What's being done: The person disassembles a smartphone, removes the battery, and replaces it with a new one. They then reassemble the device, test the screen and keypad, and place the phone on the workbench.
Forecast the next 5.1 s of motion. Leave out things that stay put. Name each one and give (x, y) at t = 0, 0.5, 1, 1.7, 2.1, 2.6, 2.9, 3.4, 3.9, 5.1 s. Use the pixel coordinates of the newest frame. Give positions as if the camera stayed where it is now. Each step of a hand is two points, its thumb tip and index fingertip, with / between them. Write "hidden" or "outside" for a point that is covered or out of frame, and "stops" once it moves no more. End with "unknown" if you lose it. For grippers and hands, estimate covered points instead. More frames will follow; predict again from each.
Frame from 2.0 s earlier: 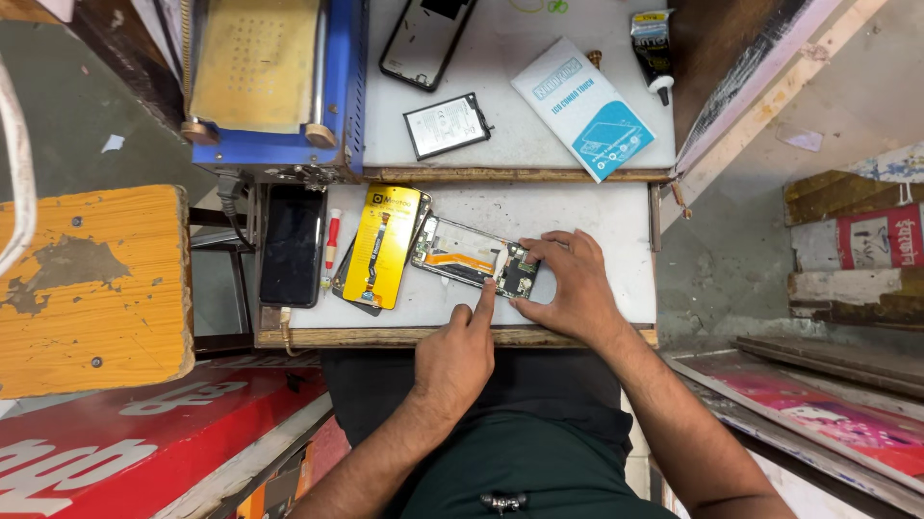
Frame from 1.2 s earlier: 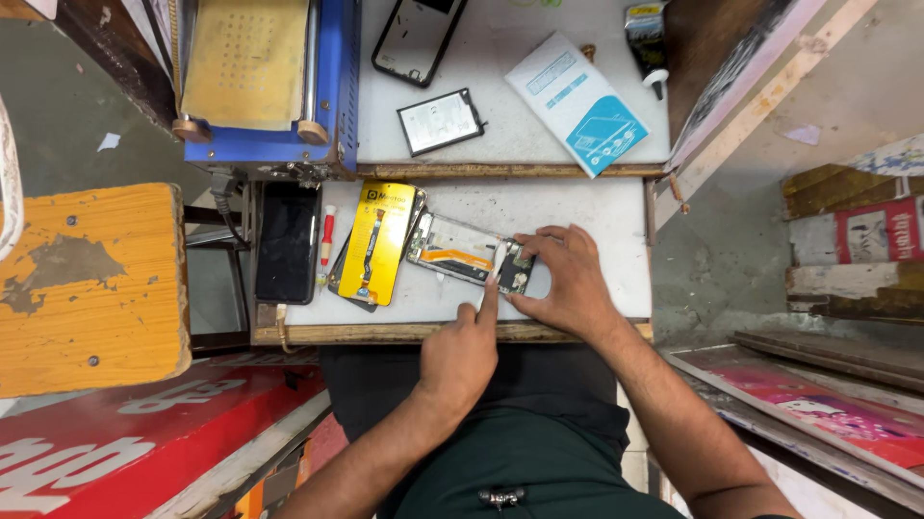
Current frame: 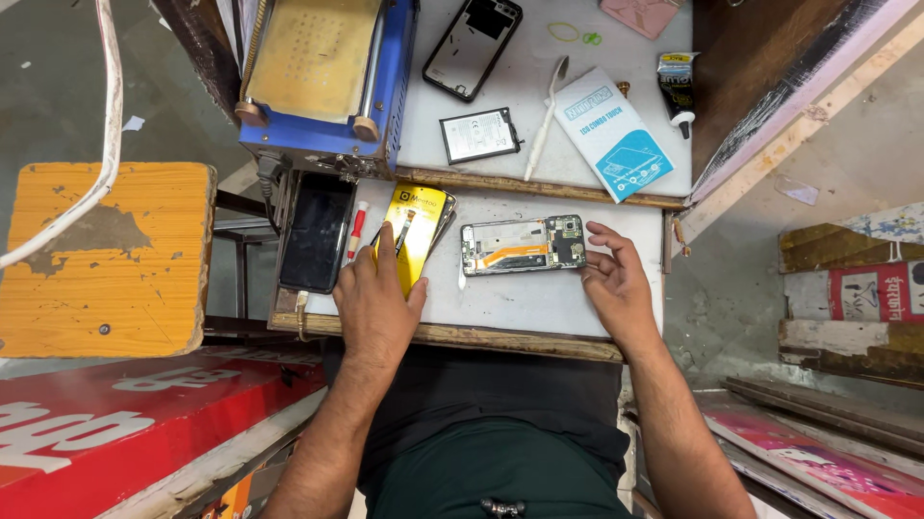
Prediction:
opened smartphone chassis with circuit board: (523, 245) (523, 245) (523, 245) (523, 245) (523, 245) (523, 245) (523, 245) (548, 237) (564, 245) (541, 270)
replacement screen with yellow backing: (409, 242) (494, 274) (503, 356) (506, 356) (509, 345) (506, 342) (504, 305) (491, 250) (470, 262) (455, 293)
left hand: (424, 286)/(381, 228) (493, 328)/(455, 279) (552, 366)/(590, 340) (526, 311)/(559, 282) (561, 342)/(576, 318) (432, 251)/(451, 233) (493, 337)/(499, 319) (485, 268)/(494, 260) (461, 280)/(469, 262) (455, 328)/(450, 267)
right hand: (587, 279)/(591, 241) (536, 305)/(533, 263) (535, 384)/(514, 349) (527, 378)/(516, 356) (536, 369)/(517, 349) (523, 365)/(500, 323) (513, 330)/(500, 294) (595, 259)/(616, 218) (621, 235)/(653, 213) (591, 268)/(600, 178)

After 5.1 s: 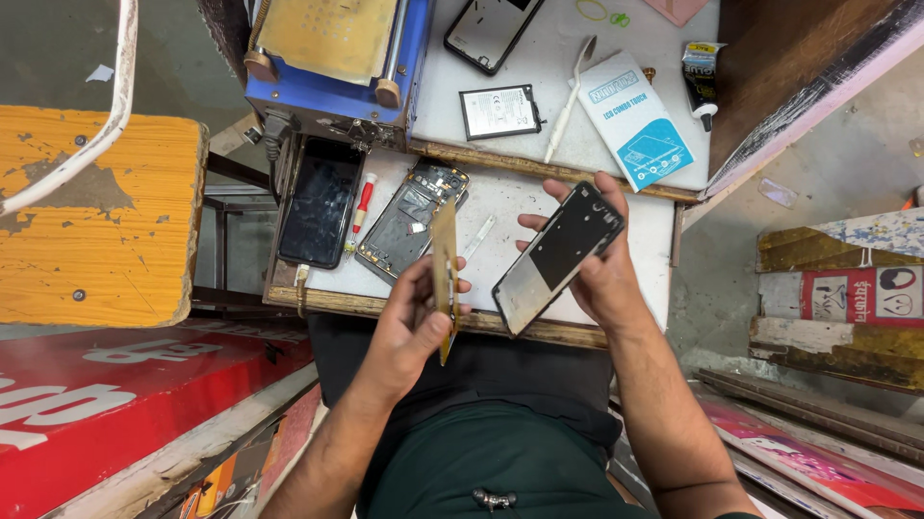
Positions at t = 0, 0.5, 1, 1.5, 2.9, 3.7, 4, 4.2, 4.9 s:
opened smartphone chassis with circuit board: (557, 258) (581, 274) (591, 271) (574, 280) (516, 270) (548, 249) (532, 258) (537, 259) (523, 265)
replacement screen with yellow backing: (446, 281) (481, 327) (476, 333) (471, 311) (513, 269) hidden hidden hidden hidden
left hand: (445, 316)/(442, 255) (485, 393)/(454, 298) (478, 400)/(443, 303) (482, 373)/(432, 278) (480, 314)/(439, 257) (512, 323)/(521, 301) (520, 276)/(516, 245) (529, 254)/(523, 222) (510, 259)/(517, 234)
right hand: (586, 264)/(598, 176) (622, 289)/(600, 196) (628, 294)/(615, 196) (597, 310)/(590, 209) (576, 259)/(555, 235) (601, 203)/(545, 174) (576, 218)/(523, 194) (579, 219)/(528, 191) (568, 221)/(513, 200)

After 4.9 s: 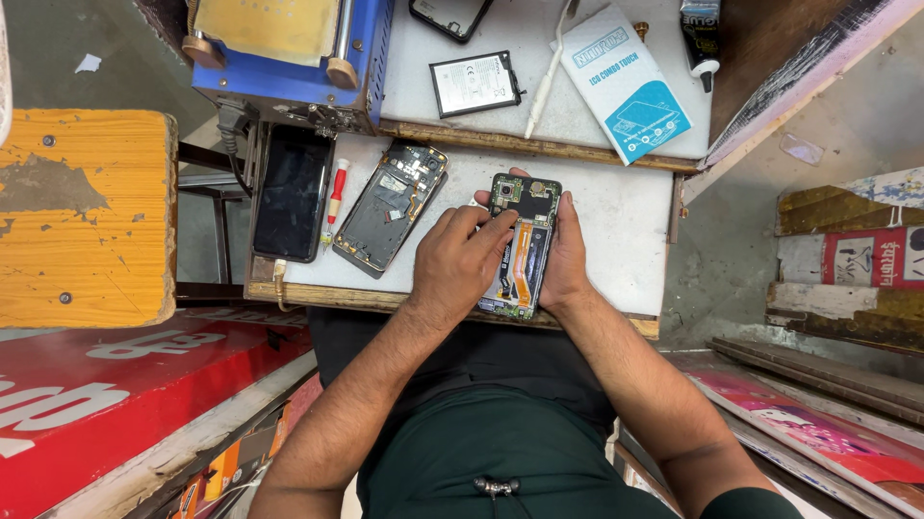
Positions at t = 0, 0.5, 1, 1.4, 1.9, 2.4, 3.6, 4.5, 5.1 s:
phone battery with white label: (475, 84) (475, 84) (475, 84) (475, 84) (475, 84) (475, 84) (475, 84) (480, 84) (477, 106)
left hand: (508, 238)/(514, 211) (507, 241)/(509, 213) (507, 241)/(511, 212) (508, 230)/(512, 205) (500, 232)/(507, 211) (500, 230)/(502, 213) (483, 251)/(491, 227) (493, 116)/(483, 53) (489, 132)/(469, 73)
right hand: (571, 192)/(511, 172) (567, 191)/(509, 173) (569, 191)/(509, 174) (567, 191)/(512, 173) (562, 189)/(508, 174) (557, 193)/(502, 177) (543, 197)/(490, 187) (506, 211)/(488, 198) (527, 204)/(516, 188)

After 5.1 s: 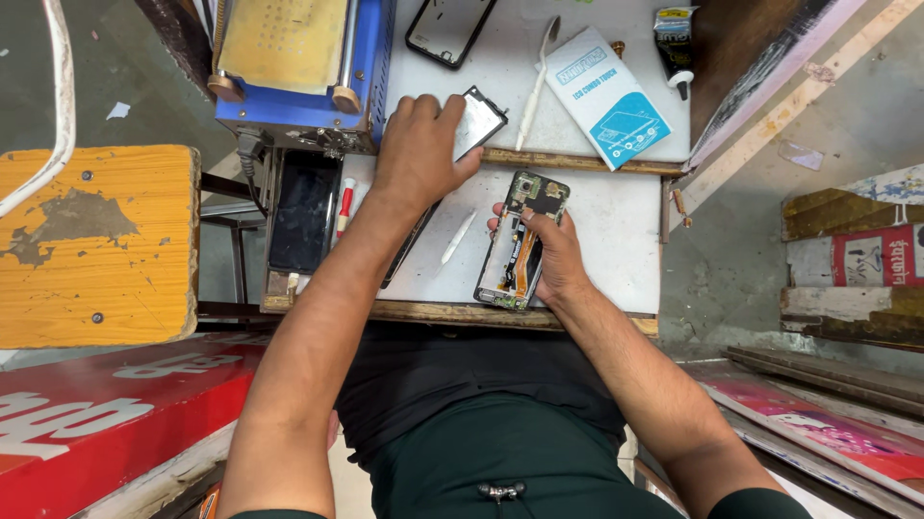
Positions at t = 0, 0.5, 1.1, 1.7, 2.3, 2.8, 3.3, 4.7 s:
opened smartphone chassis with circuit board: (521, 241) (516, 231) (517, 236) (489, 234) (483, 225) (499, 235) stops
phone battery with white label: (469, 124) (507, 246) (508, 251) (483, 248) (479, 241) (492, 252) stops
left hand: (483, 148)/(462, 95) (519, 279)/(496, 234) (509, 273)/(500, 233) (470, 261)/(465, 234) (463, 261)/(462, 236) (473, 273)/(465, 245) stops
right hand: (523, 213)/(512, 199) (573, 192)/(516, 175) (575, 196)/(512, 182) (498, 239)/(498, 197) (494, 270)/(494, 207) (527, 219)/(508, 202) stops

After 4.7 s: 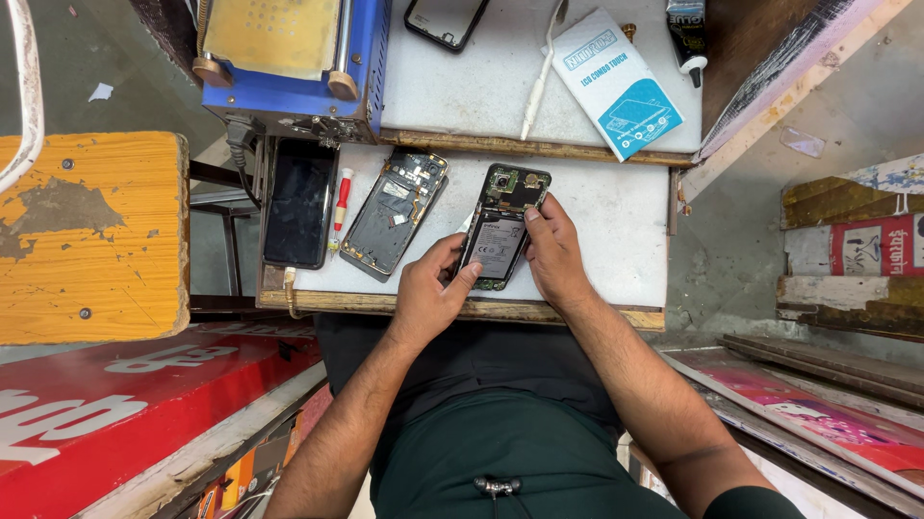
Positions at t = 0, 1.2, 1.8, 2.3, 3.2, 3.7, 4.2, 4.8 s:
opened smartphone chassis with circuit board: (502, 228) (489, 193) (471, 222) (474, 227) (474, 229) (479, 227) stops
replacement screen with yellow backing: hidden (489, 193) (471, 222) (474, 227) (474, 229) (479, 227) stops
left hand: (478, 266)/(468, 237) (497, 229)/(497, 178) (427, 189)/(504, 208) (435, 193)/(510, 219) (433, 197)/(509, 225) (437, 196)/(510, 220) stops
right hand: (528, 208)/(510, 196) (550, 203)/(519, 180) (514, 221)/(496, 202) (506, 228)/(501, 208) (512, 231)/(501, 216) (513, 227)/(505, 215) stops

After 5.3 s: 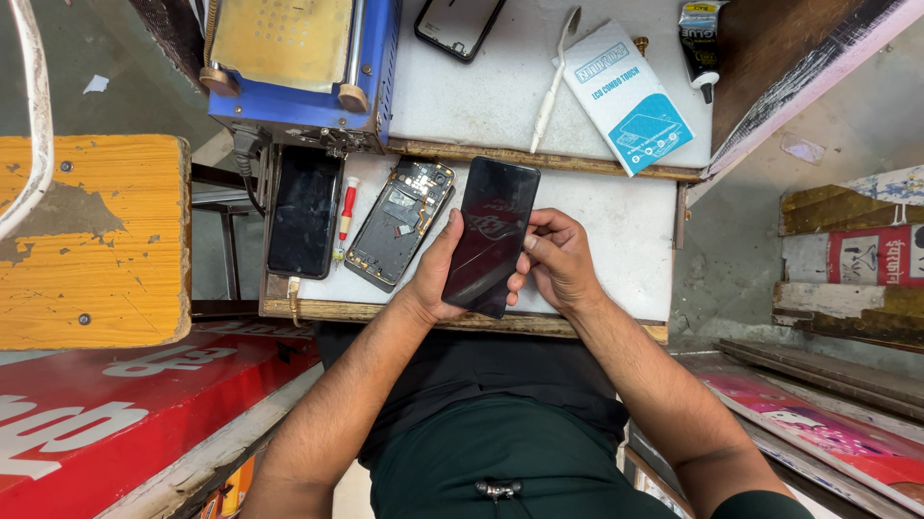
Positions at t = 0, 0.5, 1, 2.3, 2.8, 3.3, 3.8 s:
opened smartphone chassis with circuit board: (491, 236) (491, 236) (492, 237) (497, 234) (507, 216) (529, 228) (523, 231)
replacement screen with yellow backing: (491, 236) (491, 236) (492, 237) (497, 234) (507, 216) hidden hidden
left hand: (450, 206)/(525, 229) (452, 206)/(525, 231) (451, 206)/(524, 233) (455, 210)/(523, 227) (477, 268)/(482, 253) (495, 300)/(502, 261) (525, 285)/(506, 240)
right hand: (528, 238)/(519, 222) (529, 239)/(520, 222) (529, 239)/(520, 222) (522, 226)/(526, 223) (534, 211)/(538, 206) (555, 199)/(517, 177) (550, 205)/(513, 181)

